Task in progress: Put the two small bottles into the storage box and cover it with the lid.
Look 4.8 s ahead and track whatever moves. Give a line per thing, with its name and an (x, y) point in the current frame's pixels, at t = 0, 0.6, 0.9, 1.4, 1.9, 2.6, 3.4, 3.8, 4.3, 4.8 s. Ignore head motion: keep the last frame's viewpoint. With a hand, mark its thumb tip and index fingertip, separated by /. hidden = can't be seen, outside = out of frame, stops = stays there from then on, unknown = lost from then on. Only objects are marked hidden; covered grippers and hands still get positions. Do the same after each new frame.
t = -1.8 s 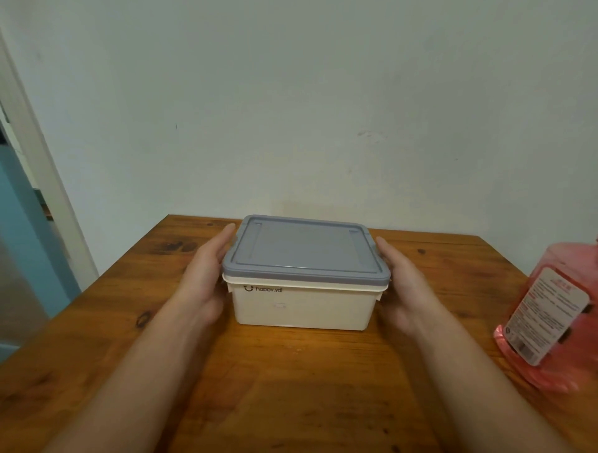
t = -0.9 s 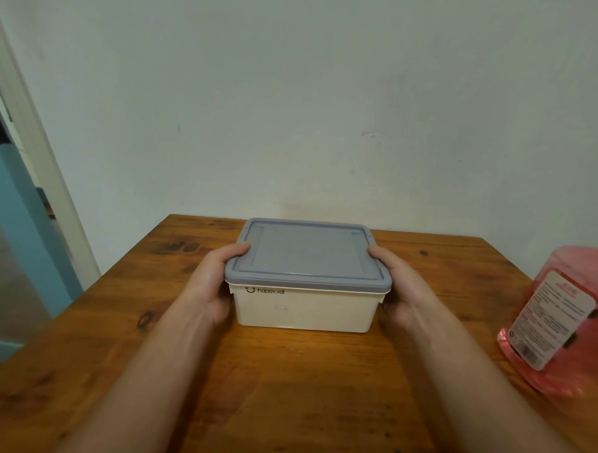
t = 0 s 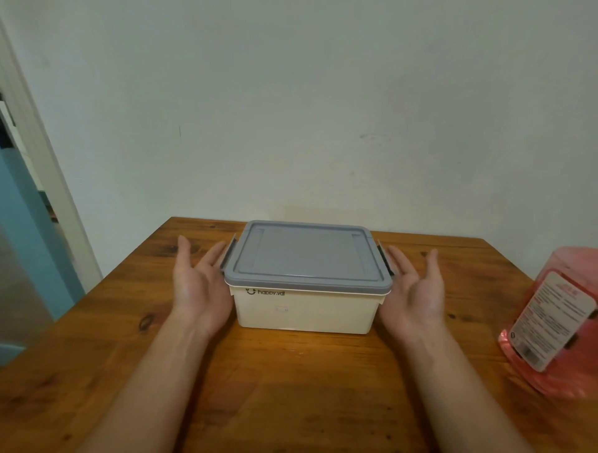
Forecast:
white plastic storage box: (306, 309) (306, 309) (306, 309) (306, 309) (307, 309) (308, 305) (312, 271) (314, 255) (315, 245) (316, 239)
gray plastic box lid: (307, 254) (308, 254) (307, 254) (307, 254) (307, 254) (308, 252) (314, 227) (316, 216) (318, 208) (318, 205)
left hand: (187, 234)/(231, 244) (261, 245)/(244, 229) (264, 258)/(241, 228) (262, 258)/(244, 227) (241, 253)/(239, 230) (244, 253)/(256, 256) (259, 224)/(273, 234) (267, 212)/(280, 223) (272, 204)/(284, 216) (275, 202)/(289, 214)
right hand: (430, 250)/(387, 249) (367, 234)/(372, 234) (365, 248)/(379, 231) (366, 249)/(377, 230) (370, 258)/(372, 237) (362, 266)/(371, 259) (357, 240)/(362, 234) (356, 227)/(360, 223) (355, 219)/(359, 215) (354, 214)/(358, 213)

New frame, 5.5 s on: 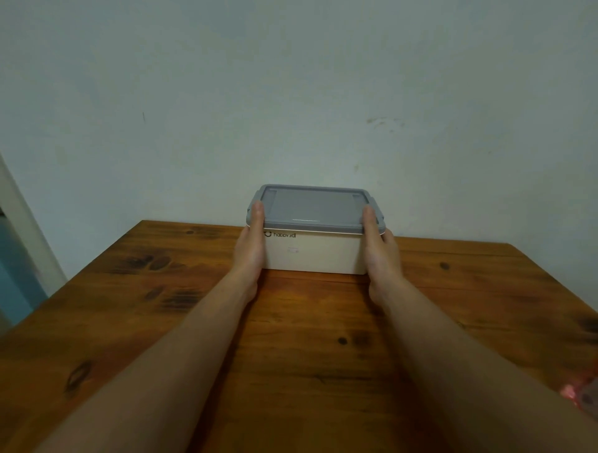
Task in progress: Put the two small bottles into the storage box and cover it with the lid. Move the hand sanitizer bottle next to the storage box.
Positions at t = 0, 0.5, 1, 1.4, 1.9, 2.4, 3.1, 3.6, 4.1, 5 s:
pink hand sanitizer pump bottle: (583, 397) (583, 397) (583, 397) (583, 397) (583, 397) (583, 397) (583, 397) (583, 397) (583, 397) outside
left hand: (258, 200)/(275, 217) (246, 212)/(271, 223) (244, 237)/(258, 247) (265, 267)/(281, 263) (345, 303)/(347, 289) (486, 337)/(432, 292) outside outside outside outside
right hand: (368, 206)/(367, 222) (382, 224)/(379, 233) (390, 249)/(388, 255) (403, 272)/(398, 271) (468, 311)/(439, 281) outside/(528, 282) outside outside outside outside

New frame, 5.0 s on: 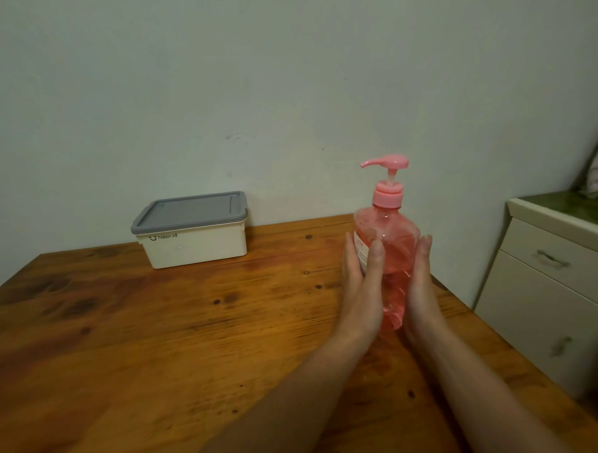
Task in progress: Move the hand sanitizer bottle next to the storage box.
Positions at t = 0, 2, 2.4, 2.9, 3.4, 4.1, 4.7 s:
pink hand sanitizer pump bottle: (386, 258) (273, 240) (275, 231) (275, 221) (273, 213) (273, 204) (270, 198)
left hand: (389, 236)/(352, 222) (200, 234)/(208, 223) (196, 234)/(206, 226) (192, 229)/(205, 225) (184, 225)/(203, 224) (185, 227)/(211, 225) (187, 225)/(216, 222)
right hand: (420, 229)/(380, 230) (291, 219)/(270, 225) (288, 213)/(277, 217) (287, 206)/(275, 212) (284, 197)/(264, 206) (282, 189)/(266, 197) (279, 185)/(260, 198)

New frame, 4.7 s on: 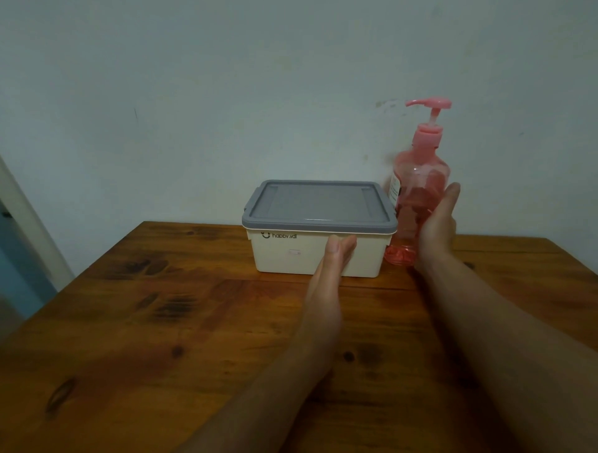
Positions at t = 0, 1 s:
pink hand sanitizer pump bottle: (418, 198) (408, 189)

